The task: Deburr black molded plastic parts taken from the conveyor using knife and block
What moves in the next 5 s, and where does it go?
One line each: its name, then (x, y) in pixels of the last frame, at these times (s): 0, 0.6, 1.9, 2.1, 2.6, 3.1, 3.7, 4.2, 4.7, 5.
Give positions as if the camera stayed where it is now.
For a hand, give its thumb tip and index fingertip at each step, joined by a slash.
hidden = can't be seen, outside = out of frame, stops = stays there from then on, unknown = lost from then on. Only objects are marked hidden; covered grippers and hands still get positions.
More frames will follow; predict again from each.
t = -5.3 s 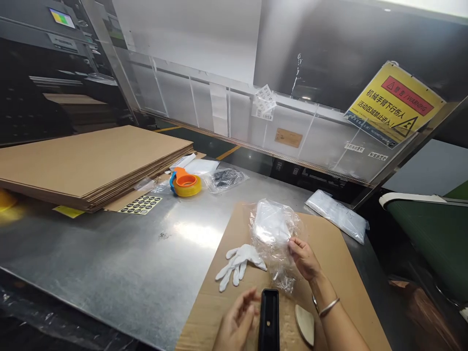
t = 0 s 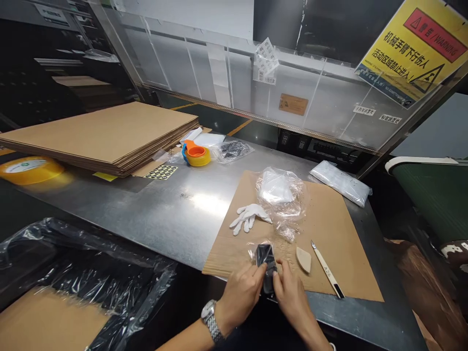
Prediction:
black molded plastic part: (267, 267) (199, 264) hidden hidden hidden hidden hidden hidden hidden hidden
small clear plastic bag: (263, 257) (202, 263) hidden hidden hidden hidden hidden hidden hidden hidden
black molded plastic part: hidden hidden outside outside outside (325, 234) (275, 269) (267, 272) (262, 275) (267, 295)
beige wedge-shaped block: (303, 259) (303, 259) (303, 259) (303, 259) (303, 259) (303, 259) (293, 267) (285, 266) (286, 277) (275, 269)
left hand: (263, 276)/(270, 273) (180, 240)/(198, 247) unknown
right hand: (277, 273)/(273, 264) (216, 247)/(223, 268) (317, 238)/(311, 238) (442, 200)/(432, 201) outside (331, 250)/(331, 230) (296, 278)/(291, 252) (289, 281)/(286, 251) (283, 292)/(280, 268) (279, 287)/(270, 265)

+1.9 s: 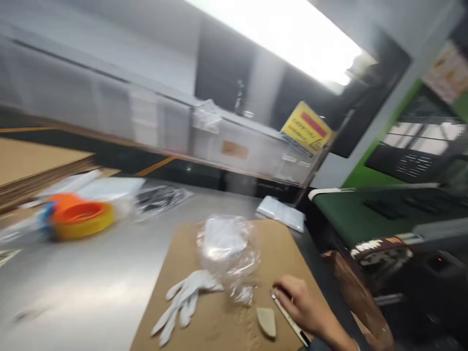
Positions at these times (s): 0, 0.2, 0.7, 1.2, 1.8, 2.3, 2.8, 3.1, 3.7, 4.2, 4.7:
black molded plastic part: (380, 209) (380, 209) (382, 207) (285, 285) outside outside outside outside outside outside outside
beige wedge-shaped block: (266, 322) (266, 322) (266, 322) (266, 322) (262, 350) outside outside outside outside outside (259, 318)
right hand: (279, 291)/(274, 294) (343, 223)/(339, 224) (383, 210)/(384, 210) (293, 298)/(289, 274) outside/(258, 330) outside/(253, 334) outside outside outside outside (258, 320)/(258, 302)

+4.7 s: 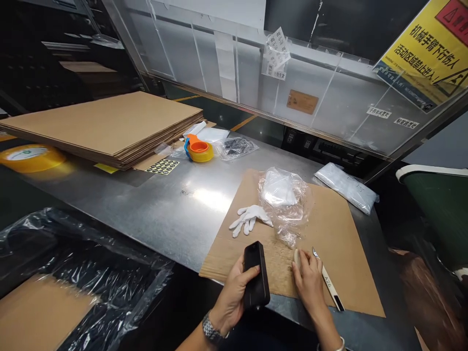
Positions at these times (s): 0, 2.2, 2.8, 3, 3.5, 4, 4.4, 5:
black molded plastic part: (255, 276) (231, 272) (227, 273) (223, 273) (213, 276) (211, 280) (218, 275) (231, 277)
cream utility knife: (328, 281) hidden (250, 335) (258, 327) (244, 331) (242, 334) (247, 328) (265, 317)
left hand: (262, 265)/(257, 250) (214, 256)/(228, 239) (208, 262)/(219, 241) (202, 264)/(212, 241) (190, 271)/(195, 245) (184, 278)/(188, 250) (198, 269)/(206, 245) (219, 258)/(241, 262)

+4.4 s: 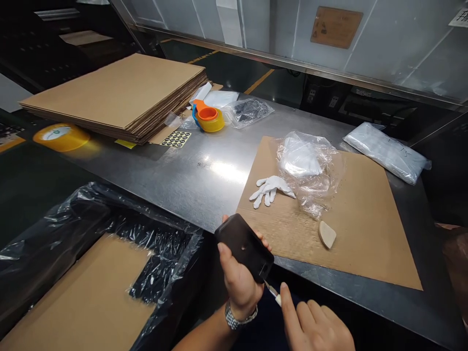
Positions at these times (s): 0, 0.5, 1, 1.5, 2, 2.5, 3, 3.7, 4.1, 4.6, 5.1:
black molded plastic part: (244, 248) (259, 251) (263, 251) (268, 250) (270, 251) (272, 253) (275, 247) (300, 283) (308, 309) (311, 309) (313, 305)
cream utility knife: (279, 299) (299, 293) (298, 293) (300, 290) (301, 289) (300, 288) (313, 318) (370, 253) stops
left hand: (222, 241)/(228, 217) (243, 230)/(267, 235) (242, 230)/(266, 229) (245, 230)/(265, 221) (252, 228)/(275, 236) (256, 230)/(273, 224) (257, 225)/(280, 231) (292, 248)/(305, 268) (296, 260)/(319, 297) (294, 261)/(318, 297) (290, 259)/(304, 261)
right hand: (295, 305)/(284, 285) (302, 300)/(297, 274) (301, 302)/(297, 278) (303, 295)/(299, 275) (305, 294)/(306, 305) (302, 293)/(306, 306) (302, 285)/(296, 318) (289, 307)/(285, 273) (298, 285)/(291, 278) (316, 270)/(313, 241) (312, 266)/(307, 281)

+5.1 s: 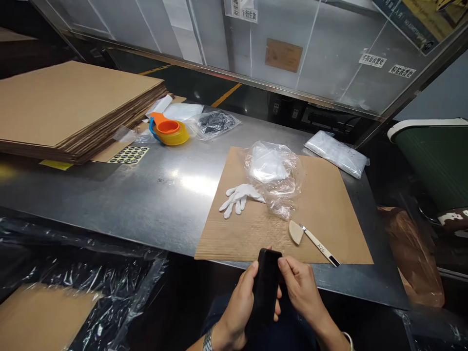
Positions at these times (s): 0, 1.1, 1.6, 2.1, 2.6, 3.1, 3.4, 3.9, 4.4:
black molded plastic part: (265, 291) (264, 225) (261, 226) (265, 238) stops
small clear plastic bag: hidden hidden hidden (270, 169) (271, 172) (281, 209) (273, 228) (281, 213) (262, 220)
left hand: (258, 260)/(273, 259) (267, 224)/(268, 219) (259, 224)/(259, 213) (267, 204)/(269, 197) (269, 196)/(267, 189) (273, 198)/(278, 195) (277, 217)/(283, 214) (278, 224)/(275, 230) (249, 220)/(257, 216)
right hand: (278, 262)/(276, 277) (284, 182)/(282, 181) (272, 190)/(274, 186) (275, 184)/(276, 179) (281, 175)/(278, 177) (297, 208)/(282, 210) (289, 222)/(286, 228) (276, 233)/(286, 237) (269, 226)/(270, 228)

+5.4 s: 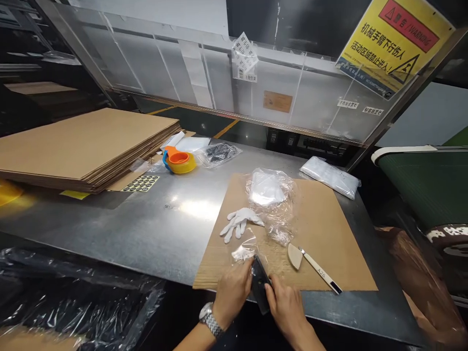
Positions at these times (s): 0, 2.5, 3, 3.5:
black molded plastic part: hidden outside outside (267, 259)
right hand: (268, 284)/(267, 282) outside outside (287, 269)/(284, 249)

